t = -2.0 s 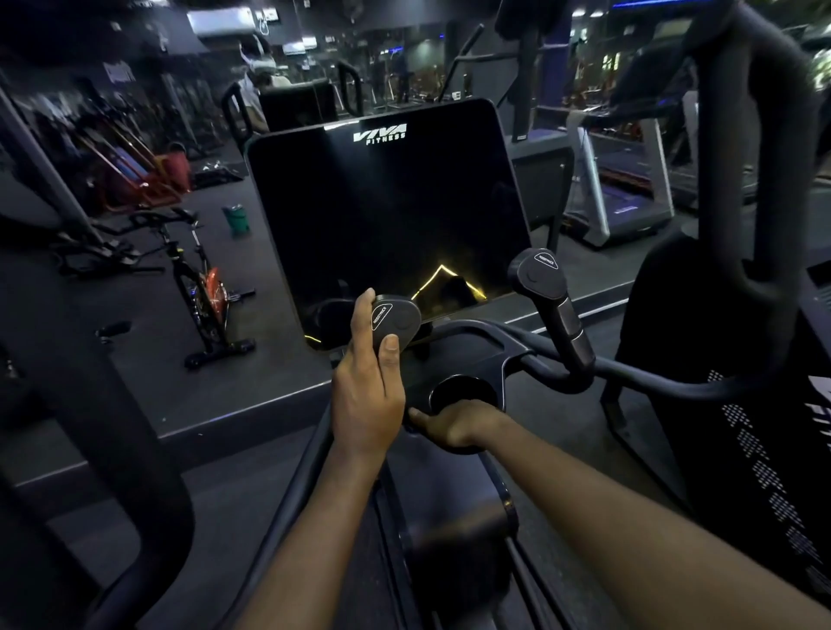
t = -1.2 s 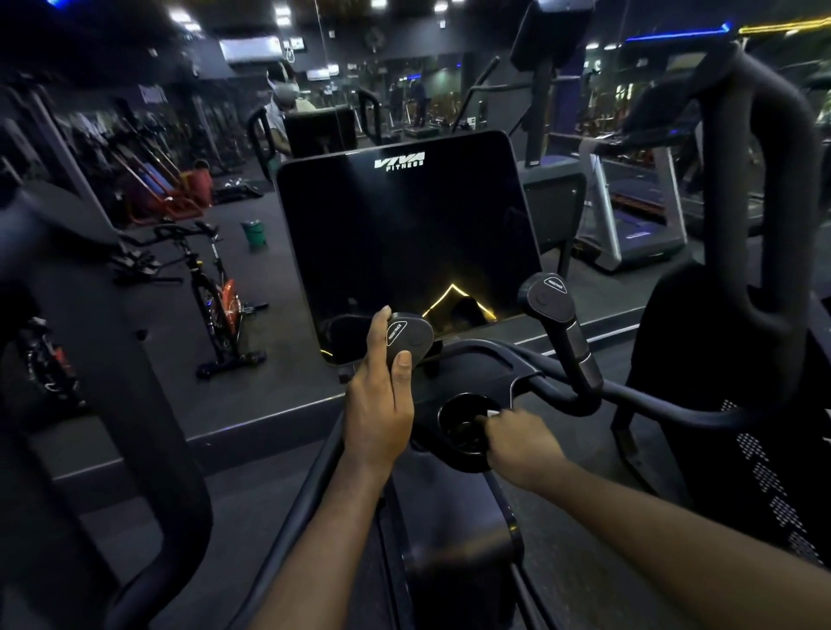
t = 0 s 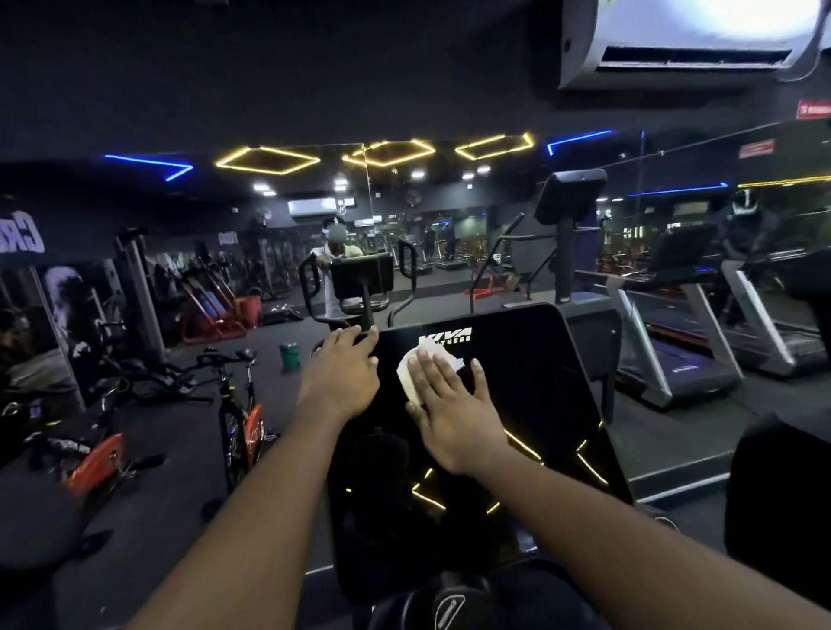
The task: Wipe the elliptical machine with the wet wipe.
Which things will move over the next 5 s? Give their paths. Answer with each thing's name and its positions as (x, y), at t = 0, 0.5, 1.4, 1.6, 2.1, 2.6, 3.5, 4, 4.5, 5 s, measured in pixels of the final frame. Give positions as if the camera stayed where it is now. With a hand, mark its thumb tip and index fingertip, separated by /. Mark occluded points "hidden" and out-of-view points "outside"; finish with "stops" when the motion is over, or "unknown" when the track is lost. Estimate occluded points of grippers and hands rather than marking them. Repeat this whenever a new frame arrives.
white wet wipe: (426, 369) (518, 316) (517, 363) (561, 350) (557, 396) (447, 381) (344, 356) (333, 347) (348, 379) (375, 374)
left hand: (372, 354)/(371, 323) (374, 353)/(371, 327) (380, 358)/(372, 317) (372, 363)/(370, 316) (363, 368)/(371, 317) (354, 371)/(367, 319) (286, 418)/(282, 383) (285, 413)/(277, 382) (296, 422)/(291, 392) (319, 422)/(311, 388)
right hand: (413, 399)/(417, 355) (482, 317)/(516, 303) (461, 362)/(517, 349) (512, 334)/(565, 338) (493, 369)/(554, 381) (410, 427)/(434, 371) (330, 395)/(328, 350) (310, 379)/(320, 333) (330, 428)/(335, 374) (354, 419)/(365, 365)

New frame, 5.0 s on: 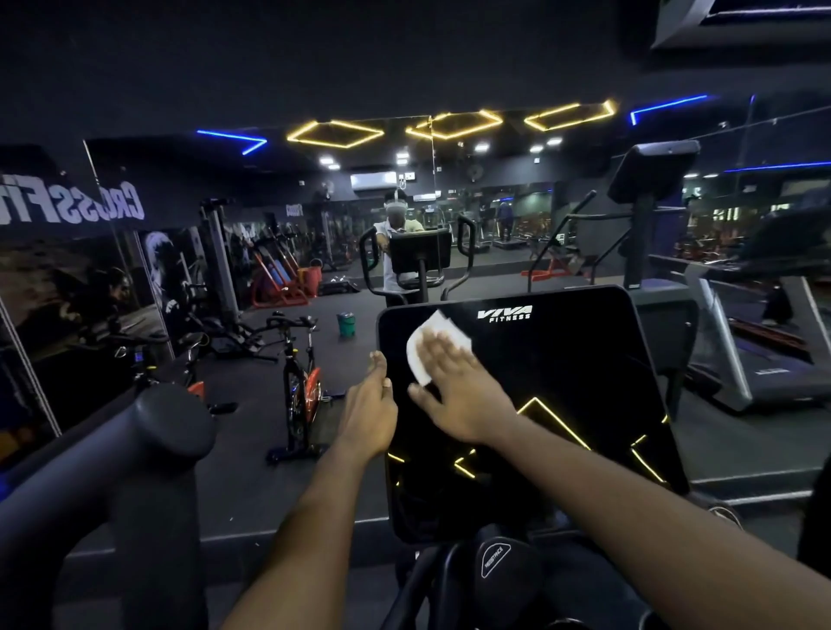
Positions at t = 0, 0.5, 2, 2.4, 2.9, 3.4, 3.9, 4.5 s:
white wet wipe: (435, 343) (491, 372) (491, 361) (535, 414) (527, 475) (585, 477) (629, 401) (613, 370)
left hand: (382, 382)/(375, 352) (386, 387)/(375, 350) (386, 405)/(376, 351) (391, 403)/(376, 349) (408, 401)/(379, 356) (422, 391)/(378, 357) (429, 391)/(378, 358) (429, 393)/(381, 357)
right hand: (414, 382)/(425, 334) (463, 409)/(483, 361) (470, 399)/(473, 356) (509, 447)/(523, 405) (495, 515)/(521, 467) (542, 485)/(587, 466) (576, 375)/(630, 394) (577, 350)/(618, 357)

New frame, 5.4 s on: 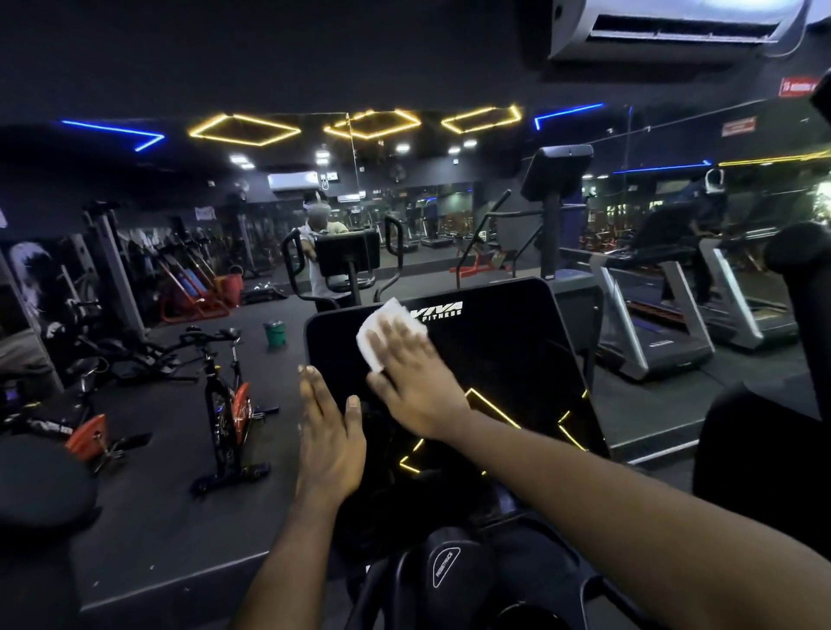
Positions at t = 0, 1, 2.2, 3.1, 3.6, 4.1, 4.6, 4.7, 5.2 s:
white wet wipe: (388, 330) (552, 292) (301, 360) (432, 402) (328, 529) hidden hidden hidden hidden
left hand: (354, 398)/(311, 366) (360, 398)/(311, 368) (277, 454)/(289, 453) (350, 465)/(352, 444) (269, 519)/(281, 519) unknown
right hand: (375, 372)/(375, 328) (550, 314)/(549, 311) (328, 402)/(298, 409) (447, 402)/(431, 402) (352, 463)/(318, 498) unknown

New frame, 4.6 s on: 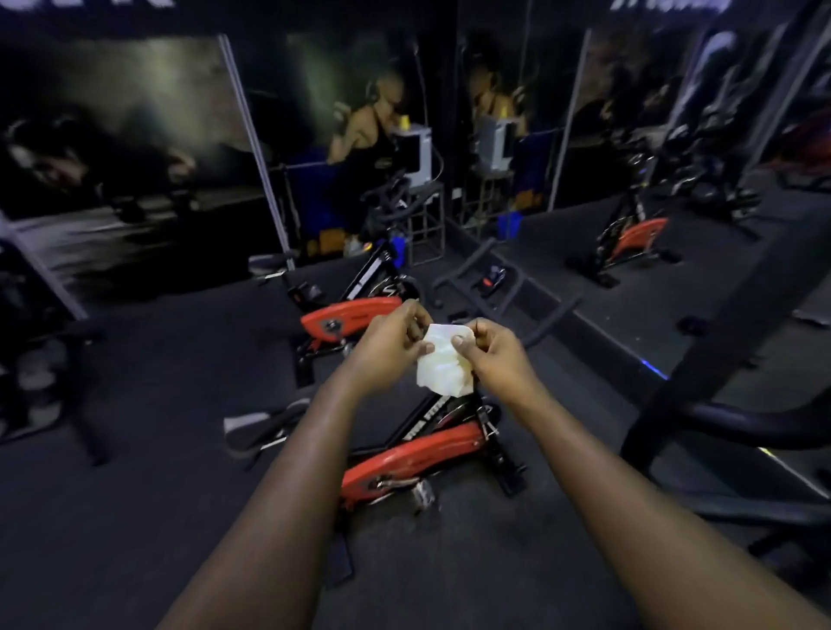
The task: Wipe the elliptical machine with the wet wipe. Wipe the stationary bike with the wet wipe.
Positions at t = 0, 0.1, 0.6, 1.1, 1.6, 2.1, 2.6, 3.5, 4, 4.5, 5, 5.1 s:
white wet wipe: (445, 360) (424, 382) (386, 408) (359, 410) (340, 408) (384, 402) (448, 368) (461, 332) (465, 339) (475, 343) (475, 343) (483, 342)
left hand: (430, 348)/(428, 332) (409, 364)/(408, 357) (375, 393)/(372, 385) (345, 392)/(345, 395) (329, 392)/(331, 391) (366, 392)/(380, 385) (416, 344)/(424, 343) (451, 318)/(459, 323) (455, 318)/(456, 323) (456, 320)/(461, 324) (467, 321)/(458, 320) (468, 321)/(459, 320)
right hand: (453, 340)/(455, 347) (429, 371)/(436, 371) (396, 391)/(397, 409) (368, 400)/(368, 408) (344, 406)/(348, 405) (390, 396)/(389, 397) (447, 368)/(448, 365) (451, 336)/(466, 322) (454, 337)/(472, 329) (460, 333)/(483, 337) (462, 340)/(483, 337) (477, 340)/(498, 339)

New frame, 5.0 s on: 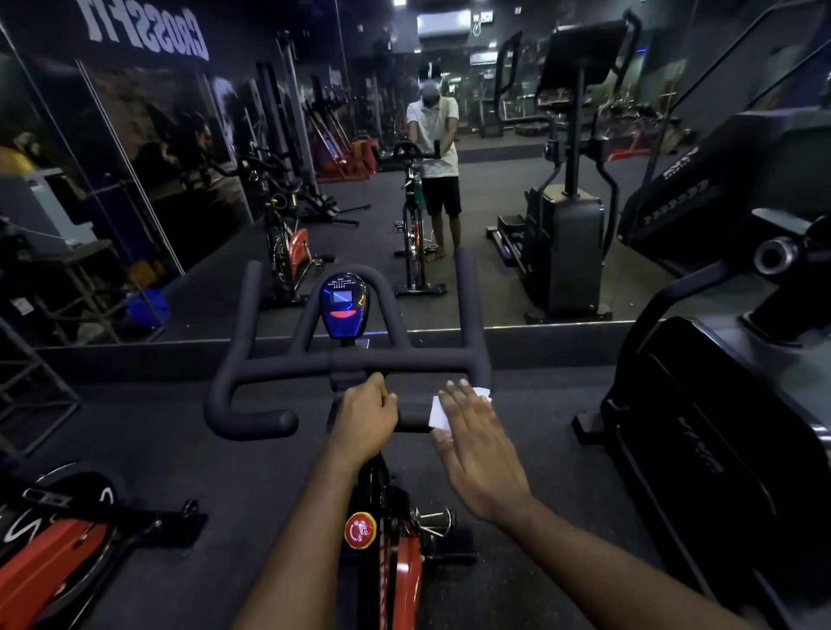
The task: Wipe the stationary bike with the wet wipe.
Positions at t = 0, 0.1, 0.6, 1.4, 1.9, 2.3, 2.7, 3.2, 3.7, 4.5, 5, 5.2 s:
white wet wipe: (454, 409) (459, 396) (471, 392) (470, 340) (463, 312) (463, 293) (454, 260) (453, 262) (447, 263) (481, 273) (485, 305) (489, 327)
left hand: (392, 393)/(381, 404) (391, 391)/(382, 403) (390, 394)/(381, 401) (441, 354)/(439, 349) (426, 315)/(426, 312) (415, 310)/(414, 314) (414, 311)/(414, 312) (416, 311)/(415, 312) (415, 309)/(418, 309) (417, 310)/(418, 313) (441, 311)/(440, 317) (441, 353)/(441, 338)
right hand: (438, 425)/(444, 390) (460, 398)/(464, 372) (459, 400)/(459, 373) (474, 350)/(475, 322) (457, 323)/(465, 291) (467, 305)/(467, 273) (455, 271)/(453, 243) (459, 276)/(457, 241) (454, 263)/(446, 267) (474, 268)/(457, 273) (476, 299)/(465, 301) (476, 321)/(465, 327)

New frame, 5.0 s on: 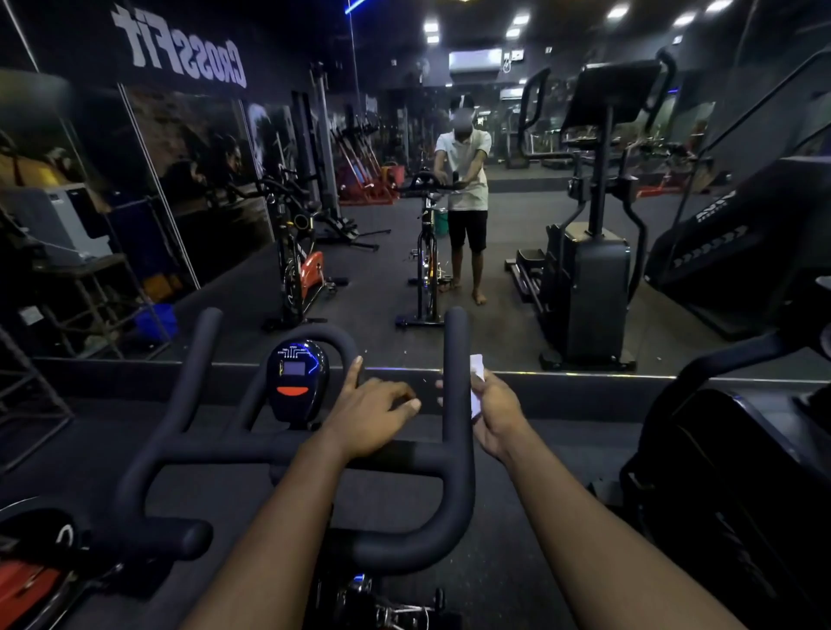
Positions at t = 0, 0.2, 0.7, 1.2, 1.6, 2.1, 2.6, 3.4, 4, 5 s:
white wet wipe: (476, 383) (477, 415) (484, 508) (434, 575) (425, 593) (442, 428) (374, 445) (339, 441) (313, 437) (338, 336)
left hand: (416, 394)/(416, 398) (410, 452)/(415, 427) (393, 504)/(405, 475) (341, 540)/(371, 516) (325, 537)/(368, 518) (316, 481)/(353, 451) (310, 480)/(347, 435) (294, 480)/(326, 447) (259, 478)/(273, 431) (260, 398)/(271, 365)
right hand: (466, 375)/(452, 376) (462, 405)/(448, 413) (473, 493)/(458, 503) (435, 569)/(416, 565) (424, 597)/(401, 594) (454, 447)/(446, 408) (403, 466)/(382, 415) (388, 456)/(376, 449) (327, 458)/(311, 430) (350, 352)/(340, 325)

